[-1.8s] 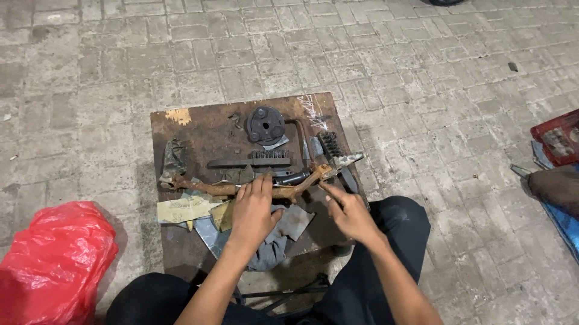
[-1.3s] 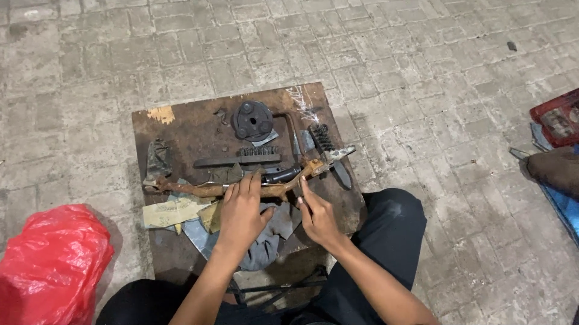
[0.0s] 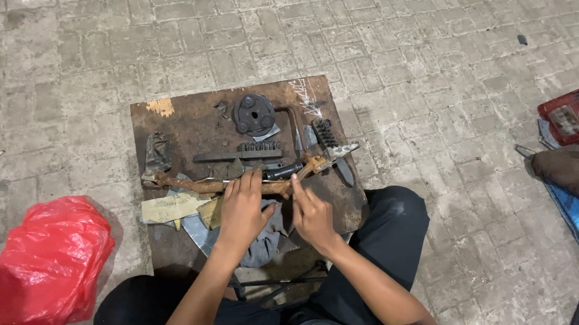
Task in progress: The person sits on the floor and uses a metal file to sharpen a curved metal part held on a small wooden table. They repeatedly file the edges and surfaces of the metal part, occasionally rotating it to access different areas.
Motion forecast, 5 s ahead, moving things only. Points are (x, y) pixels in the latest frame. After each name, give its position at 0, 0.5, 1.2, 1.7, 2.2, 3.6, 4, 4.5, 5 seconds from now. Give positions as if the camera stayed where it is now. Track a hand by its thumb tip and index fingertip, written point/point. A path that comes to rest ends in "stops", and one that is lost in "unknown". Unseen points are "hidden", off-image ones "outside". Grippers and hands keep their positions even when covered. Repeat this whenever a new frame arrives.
small thin metal file: hidden hidden (306, 169) (314, 170) (314, 167) (321, 165) (323, 167) (315, 166) (322, 166)
right hand: (297, 197)/(292, 176) (296, 199)/(288, 179) (314, 181)/(306, 164) (326, 176)/(309, 170) (326, 173)/(311, 166) (334, 177)/(323, 165) (336, 169)/(320, 161) (329, 173)/(315, 166) (333, 171)/(320, 163)

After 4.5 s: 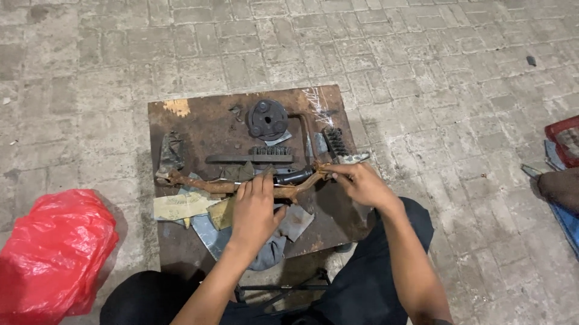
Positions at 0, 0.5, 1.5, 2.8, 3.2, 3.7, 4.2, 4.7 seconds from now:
right hand: (338, 180)/(325, 172) (343, 178)/(329, 170) (340, 175)/(327, 170) (328, 179)/(319, 168) (327, 175)/(323, 166) stops

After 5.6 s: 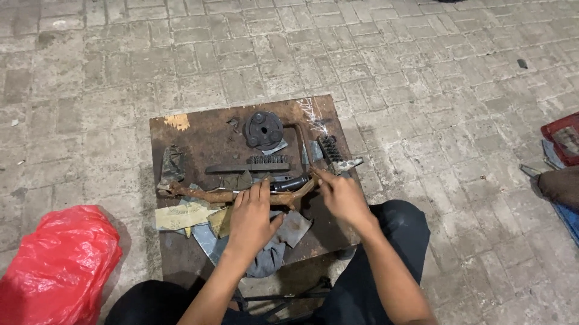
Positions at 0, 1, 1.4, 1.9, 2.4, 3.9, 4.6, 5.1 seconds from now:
small thin metal file: (315, 175) hidden hidden hidden (312, 180) (312, 187) (333, 176) (333, 173)
right hand: (324, 186)/(316, 176) (304, 211)/(303, 188) (302, 212)/(295, 190) (313, 199)/(304, 180) (320, 197)/(312, 178) (317, 198)/(309, 185) (344, 187)/(332, 177) (345, 174)/(334, 171)

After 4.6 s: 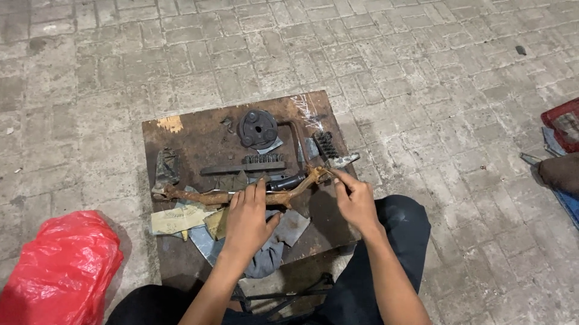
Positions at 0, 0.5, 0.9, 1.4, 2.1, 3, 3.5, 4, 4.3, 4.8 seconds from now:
right hand: (341, 184)/(329, 174) (341, 172)/(330, 168) (339, 172)/(333, 169) (339, 172)/(331, 171) (339, 172)/(332, 170) (332, 177)/(327, 173) (327, 175)/(325, 173) (330, 173)/(326, 173) (328, 176)/(323, 176) (334, 173)/(333, 166)

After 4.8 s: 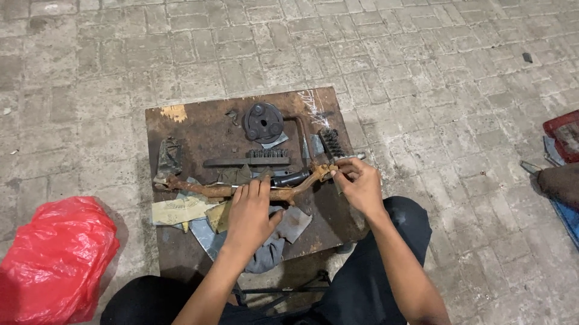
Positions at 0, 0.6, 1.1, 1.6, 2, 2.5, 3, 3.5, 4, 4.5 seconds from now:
small thin metal file: (336, 180) (335, 175) (329, 175) (325, 175) (327, 173) (317, 189) (312, 184) (308, 186) (312, 179) (299, 191)
right hand: (336, 172)/(335, 165) (337, 170)/(334, 167) (332, 171)/(327, 169) (328, 174)/(325, 171) (329, 172)/(326, 169) (312, 186)/(311, 176) (316, 193)/(309, 182) (312, 194)/(302, 180) (316, 190)/(310, 172) (306, 196)/(296, 184)

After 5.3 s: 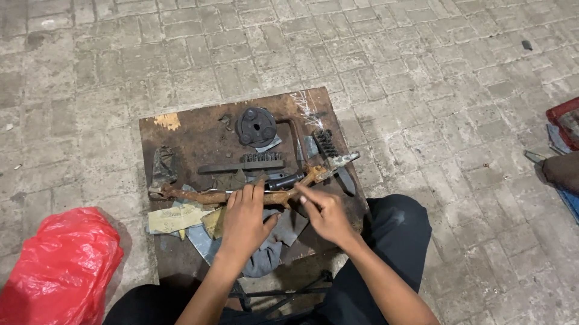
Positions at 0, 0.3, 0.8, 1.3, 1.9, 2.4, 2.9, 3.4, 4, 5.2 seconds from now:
small thin metal file: (298, 190) (305, 187) (303, 187) (296, 194) (298, 194) (298, 192) (291, 199) (297, 192) (291, 201) (291, 198)
right hand: (302, 201)/(295, 186) (307, 197)/(300, 183) (308, 196)/(301, 183) (301, 203)/(292, 191) (302, 202)/(293, 188) (303, 199)/(295, 186) (301, 205)/(291, 192) (302, 200)/(295, 186) (297, 207)/(287, 197) (296, 207)/(289, 193)

